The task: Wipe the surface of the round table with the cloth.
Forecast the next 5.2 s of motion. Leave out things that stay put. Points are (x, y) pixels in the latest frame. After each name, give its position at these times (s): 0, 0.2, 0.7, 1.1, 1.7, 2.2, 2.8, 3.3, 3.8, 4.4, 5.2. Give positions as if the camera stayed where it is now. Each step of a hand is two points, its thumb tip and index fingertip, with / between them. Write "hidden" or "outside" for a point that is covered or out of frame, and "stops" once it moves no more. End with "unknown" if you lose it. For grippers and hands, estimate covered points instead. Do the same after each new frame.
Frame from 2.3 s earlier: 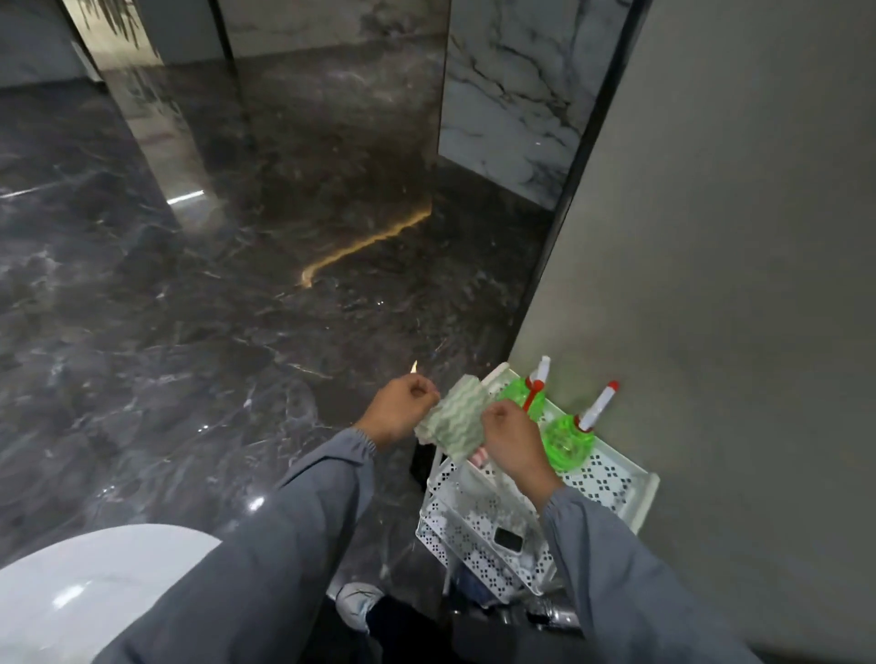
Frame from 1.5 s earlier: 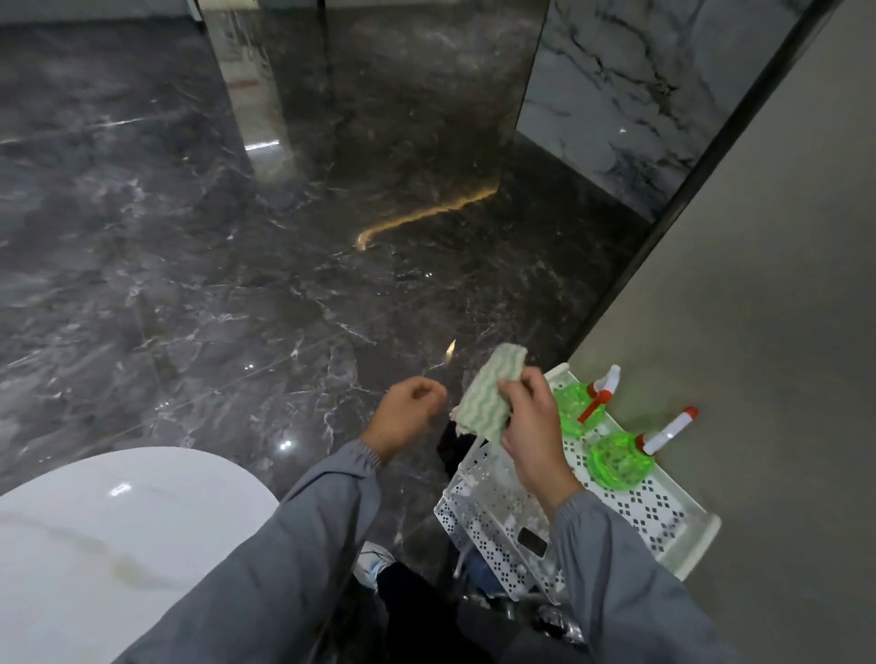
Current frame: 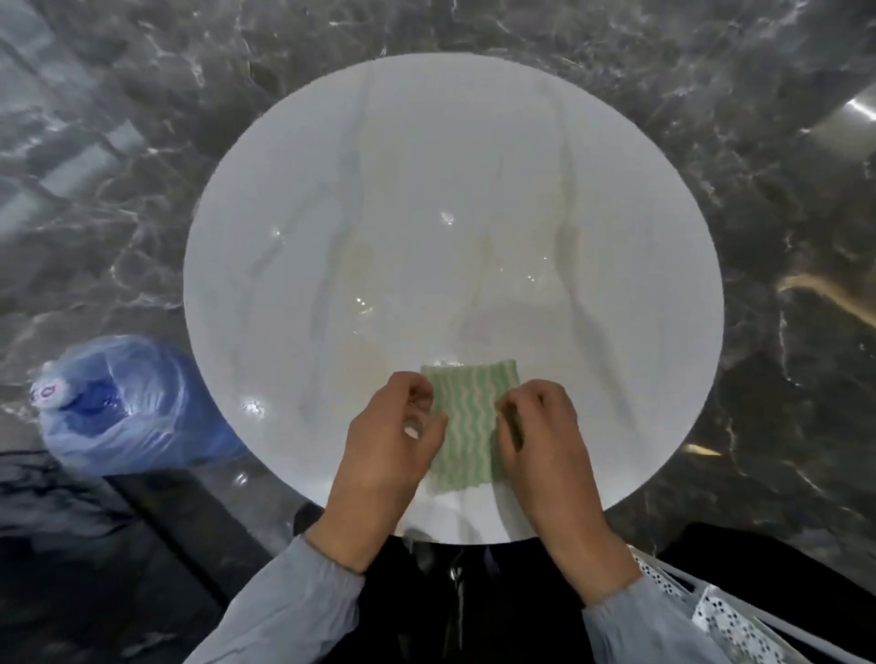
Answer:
green wavy-striped cleaning cloth: (468, 422) (460, 433) (547, 451) (480, 525) (514, 508) (514, 446) (582, 361) (633, 351) (497, 449) (439, 380) (424, 313)
left hand: (442, 418)/(435, 398) (424, 426)/(415, 406) (395, 483)/(391, 470) (385, 466)/(379, 455) (391, 466)/(382, 453) (420, 471)/(412, 451) (412, 468)/(412, 451) (395, 478)/(401, 470) (301, 472)/(288, 445) (246, 462)/(228, 422) (231, 474)/(215, 443)
right hand: (509, 422)/(507, 414) (482, 422)/(483, 392) (513, 443)/(522, 385) (448, 537)/(432, 471) (481, 519)/(465, 459) (478, 463)/(466, 405) (545, 361)/(542, 311) (598, 341)/(603, 294) (474, 458)/(454, 398) (413, 391)/(397, 340) (389, 325)/(386, 276)

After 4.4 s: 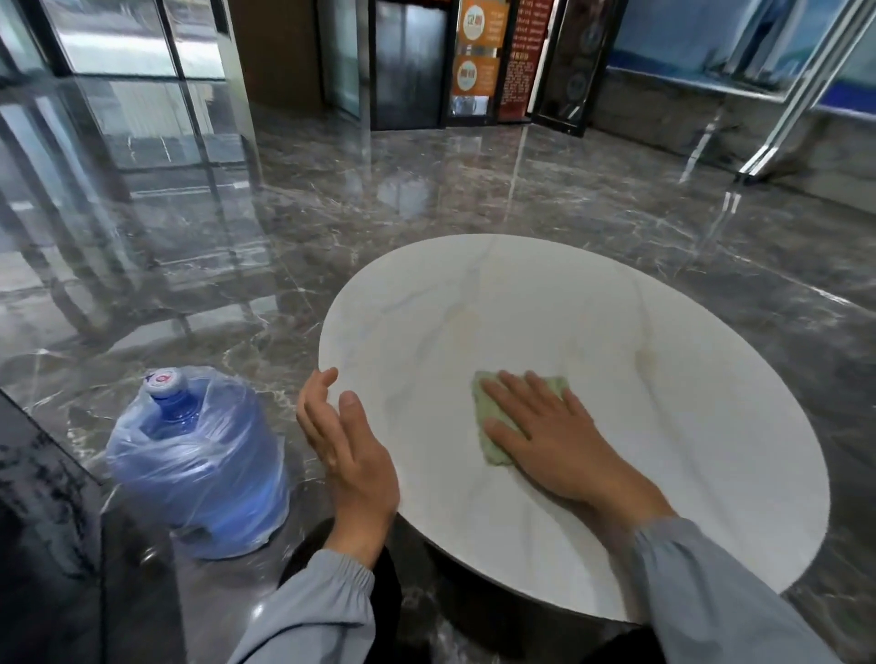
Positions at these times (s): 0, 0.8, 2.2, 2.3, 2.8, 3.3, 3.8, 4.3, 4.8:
green wavy-striped cleaning cloth: (521, 413) (515, 366) (526, 485) (550, 441) (597, 500) (546, 405) (657, 375) (664, 376) (490, 395)
left hand: (343, 401)/(337, 374) (331, 399)/(328, 374) (424, 403)/(421, 381) (453, 415)/(446, 394) (488, 442)/(471, 418) (488, 445)/(477, 436) (484, 442)/(477, 437) (478, 442)/(476, 439) (461, 432)/(461, 439)
right hand: (494, 420)/(488, 376) (481, 368)/(485, 336) (494, 503)/(474, 445) (521, 450)/(510, 402) (571, 515)/(551, 452) (514, 410)/(511, 369) (623, 369)/(630, 342) (629, 373)/(635, 347) (465, 408)/(454, 365)

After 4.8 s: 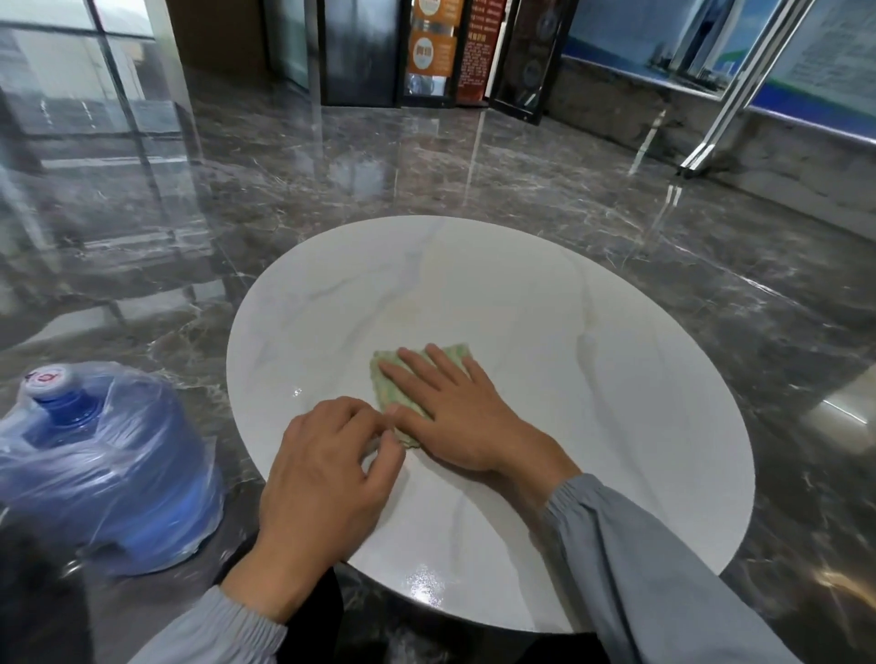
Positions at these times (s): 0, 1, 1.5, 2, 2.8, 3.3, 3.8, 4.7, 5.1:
green wavy-striped cleaning cloth: (422, 390) (488, 330) (334, 324) (428, 434) (452, 524) (486, 575) (629, 507) (506, 549) (690, 466)
left hand: (384, 434)/(386, 441) (338, 431)/(337, 414) (327, 428)/(317, 403) (334, 423)/(334, 403) (351, 426)/(348, 414) (377, 435)/(367, 427) (381, 437)/(369, 433) (381, 446)/(371, 442) (381, 442)/(375, 446)
right hand: (393, 406)/(384, 358) (457, 334)/(464, 306) (295, 336)/(297, 302) (400, 457)/(385, 399) (416, 555)/(404, 474) (428, 619)/(421, 519) (595, 502)/(586, 443) (447, 572)/(434, 492) (656, 457)/(650, 415)

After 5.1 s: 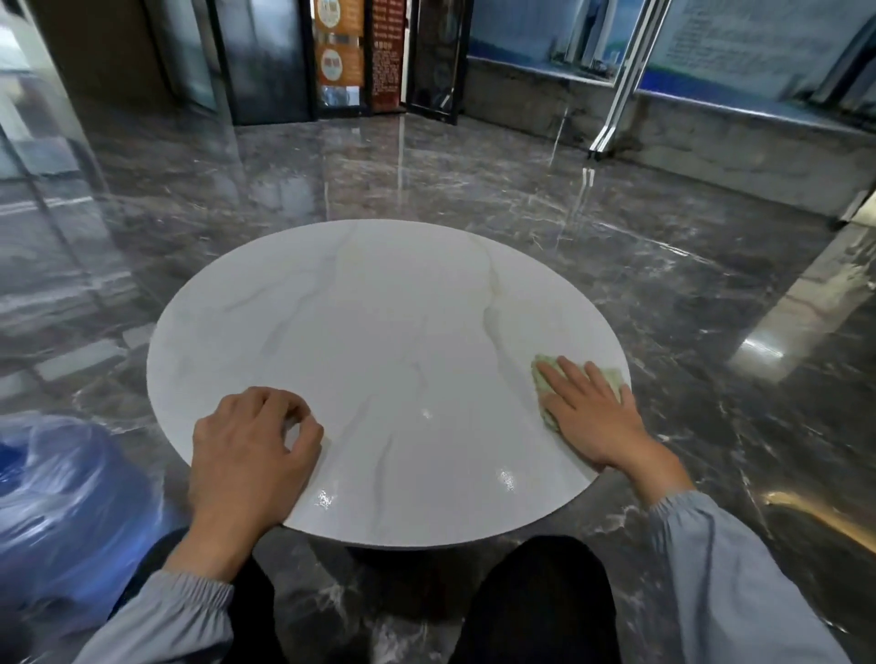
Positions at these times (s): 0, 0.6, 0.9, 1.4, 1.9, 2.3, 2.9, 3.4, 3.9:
green wavy-striped cleaning cloth: (579, 394) (522, 370) (512, 355) (554, 345) (428, 322) (573, 297) (423, 310) (554, 284) (416, 269)
left hand: (305, 420)/(301, 426) (302, 420)/(297, 420) (310, 422)/(303, 416) (379, 419)/(374, 402) (417, 387)/(410, 371) (417, 382)/(412, 366) (408, 378)/(411, 367) (403, 367)/(408, 357) (398, 363)/(404, 353)
right hand: (551, 392)/(545, 359) (495, 372)/(489, 340) (478, 355)/(476, 325) (524, 345)/(521, 320) (400, 326)/(393, 302) (547, 293)/(547, 281) (403, 318)/(393, 295) (527, 280)/(529, 269) (391, 273)/(386, 258)

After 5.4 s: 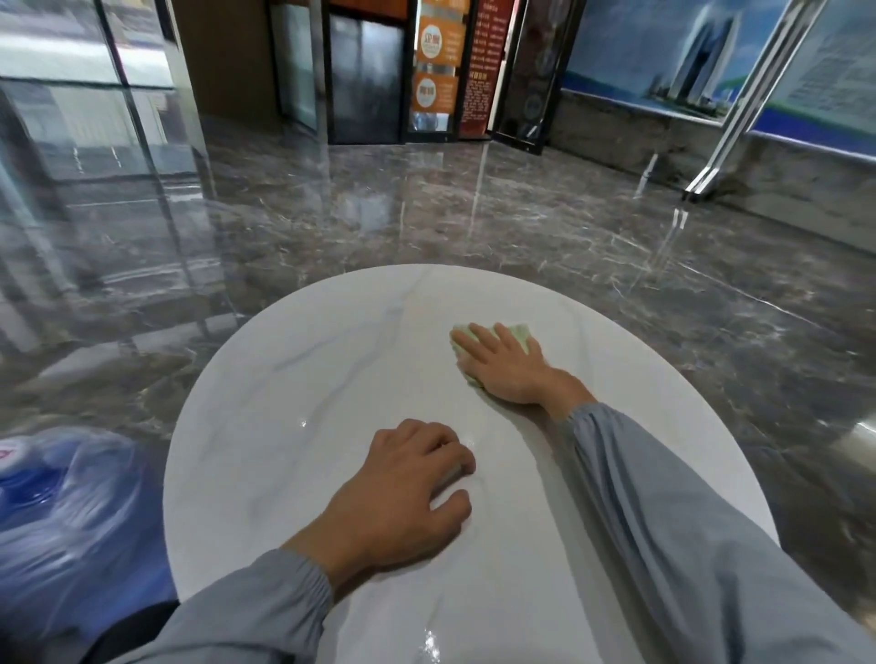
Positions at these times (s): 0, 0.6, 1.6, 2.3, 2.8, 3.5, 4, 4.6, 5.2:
green wavy-striped cleaning cloth: (491, 352) (521, 545) (405, 380) (295, 335) (326, 333) (441, 325) (284, 317) (341, 289) (277, 510)
left hand: (467, 493)/(473, 470) (308, 471)/(319, 459) (263, 365)/(271, 354) (235, 355)/(241, 337) (243, 358)/(247, 342) (275, 381)/(277, 373) (268, 378)/(269, 372) (229, 350)/(231, 329) (153, 363)/(187, 355)
right hand: (464, 356)/(457, 331) (493, 562)/(466, 503) (386, 390)/(372, 359) (262, 346)/(254, 321) (297, 339)/(292, 313) (412, 327)/(417, 304) (263, 325)/(255, 305) (318, 294)/(313, 276) (244, 564)/(205, 513)

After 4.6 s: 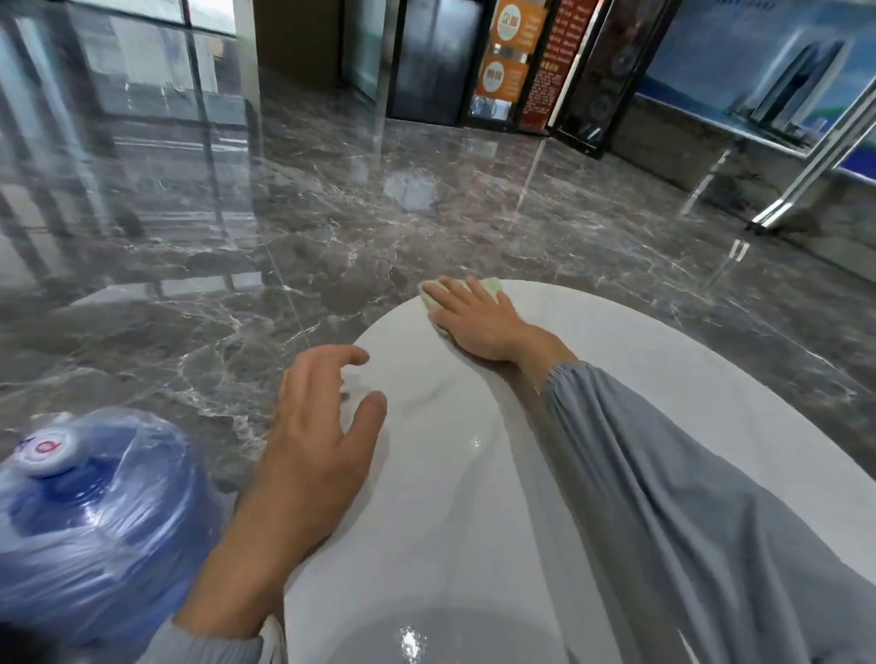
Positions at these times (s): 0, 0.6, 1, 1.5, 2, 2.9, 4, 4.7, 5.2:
green wavy-striped cleaning cloth: (460, 305) outside (420, 512) outside outside outside (668, 385) (769, 402) (465, 303)
left hand: (372, 396)/(373, 364) (285, 412)/(323, 400) (253, 577)/(294, 537) outside/(391, 646) outside outside/(571, 614) (569, 590)/(557, 541) (536, 459)/(524, 424) (533, 455)/(524, 421)
right hand: (435, 308)/(425, 283) outside (365, 549)/(346, 475) outside outside outside (630, 380)/(626, 353) (732, 387)/(734, 370) (438, 308)/(430, 288)

